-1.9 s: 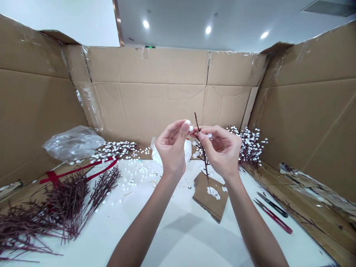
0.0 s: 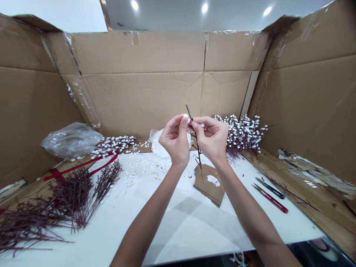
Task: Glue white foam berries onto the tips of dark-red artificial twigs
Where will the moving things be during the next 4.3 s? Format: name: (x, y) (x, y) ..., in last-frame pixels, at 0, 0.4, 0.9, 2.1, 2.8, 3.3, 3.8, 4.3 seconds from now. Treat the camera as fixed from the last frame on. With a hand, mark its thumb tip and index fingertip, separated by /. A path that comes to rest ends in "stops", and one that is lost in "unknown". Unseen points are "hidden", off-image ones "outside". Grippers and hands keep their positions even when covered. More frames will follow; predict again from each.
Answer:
dark-red twig with white berries: (197, 144) (196, 144) (187, 142) (173, 141) (172, 142) (172, 143) (169, 141) (166, 143)
white foam berry: (189, 121) (185, 119) (177, 115) (165, 112) (167, 112) (162, 111) (158, 110) hidden
white foam berry: (186, 116) (181, 114) (173, 109) (162, 105) (164, 106) (164, 107) (154, 104) (154, 111)
left hand: (187, 118)/(184, 117) (183, 115)/(180, 116) (175, 111)/(173, 111) (163, 108)/(162, 106) (166, 108)/(163, 107) (166, 108)/(163, 107) (156, 107)/(155, 105) (156, 115)/(155, 112)
right hand: (193, 124)/(188, 124) (188, 124)/(187, 122) (181, 121)/(180, 120) (170, 117)/(167, 116) (170, 118)/(167, 116) (168, 116)/(166, 116) (178, 107)/(176, 111) (163, 126)/(171, 121)

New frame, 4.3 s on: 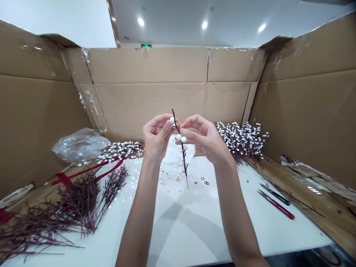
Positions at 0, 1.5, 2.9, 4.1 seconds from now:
dark-red twig with white berries: (182, 148) (192, 145) (196, 150) (196, 148)
white foam berry: (172, 119) (178, 116) (183, 121) (186, 122)
left hand: (174, 123)/(172, 120) (176, 116)/(178, 118) (182, 119)/(182, 121) (186, 122)/(184, 123)
right hand: (181, 133)/(186, 128) (186, 124)/(187, 118) (187, 126)/(189, 120) (187, 126)/(189, 122)

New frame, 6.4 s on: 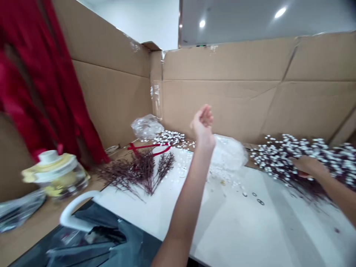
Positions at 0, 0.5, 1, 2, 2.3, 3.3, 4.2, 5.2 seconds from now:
bare dark-red twig: hidden hidden hidden hidden (159, 161) (199, 148) (237, 172) (310, 240)
left hand: (203, 112)/(207, 105) (228, 153)/(226, 150) unknown

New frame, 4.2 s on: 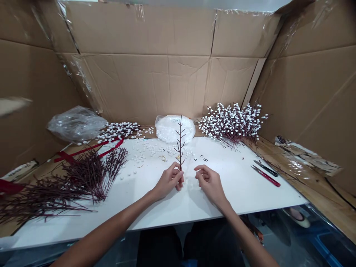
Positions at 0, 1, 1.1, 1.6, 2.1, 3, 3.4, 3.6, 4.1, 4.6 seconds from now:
bare dark-red twig: (181, 148) (223, 176) (227, 179) (233, 180) (173, 128) (179, 135) (178, 136) (180, 137) (182, 135) (186, 136)
cardboard glue palette: hidden (177, 181) (177, 181) (177, 181) (186, 178) (204, 163) stops
small glue applicator stick: hidden (191, 193) (191, 193) (191, 193) (198, 186) (216, 155) (203, 153) (203, 150) (206, 149) (205, 161)
left hand: (184, 172)/(181, 173) (227, 211)/(220, 212) (232, 214)/(224, 215) (238, 217)/(228, 218) (182, 163)/(176, 163) (187, 159)/(184, 160) (187, 160)/(183, 161) (187, 160)/(184, 161) (189, 161)/(186, 162) (191, 160)/(188, 162)
right hand: (197, 174)/(194, 172) (213, 172)/(210, 172) (210, 174)/(207, 173) (195, 196)/(189, 188) (196, 183)/(194, 187) (214, 153)/(214, 156) (204, 156)/(202, 153) (205, 154)/(204, 152) (208, 151)/(206, 149) (209, 164)/(203, 167)

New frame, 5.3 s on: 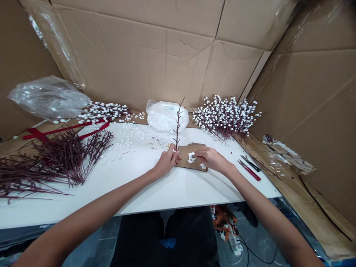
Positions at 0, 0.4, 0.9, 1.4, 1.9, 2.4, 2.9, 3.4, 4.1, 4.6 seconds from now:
bare dark-red twig: (178, 128) (178, 128) (171, 126) (169, 128) (172, 129) (170, 130) (174, 128) (174, 128) (180, 128) (181, 129)
small glue applicator stick: (195, 155) (193, 155) (197, 130) (189, 129) (188, 132) (185, 134) stops
right hand: (198, 157)/(193, 159) (198, 158)/(192, 162) (199, 133)/(198, 130) (193, 133)/(191, 129) (191, 137)/(187, 132) (189, 140)/(185, 136) (185, 141)/(182, 139) (186, 141)/(183, 139) stops

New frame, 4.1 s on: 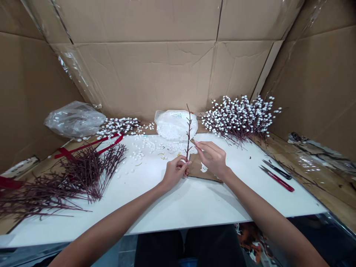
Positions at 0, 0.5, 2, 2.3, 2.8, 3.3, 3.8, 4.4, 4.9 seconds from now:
small glue applicator stick: (194, 142) (193, 142) (201, 138) (200, 138) (202, 137) (200, 138) (203, 135) stops
right hand: (199, 149)/(193, 147) (199, 149)/(192, 146) (204, 143)/(200, 139) (203, 143)/(200, 140) (205, 142)/(202, 139) (204, 143)/(200, 140) (206, 140)/(204, 137) (208, 141)/(206, 136) (206, 142)/(203, 137)

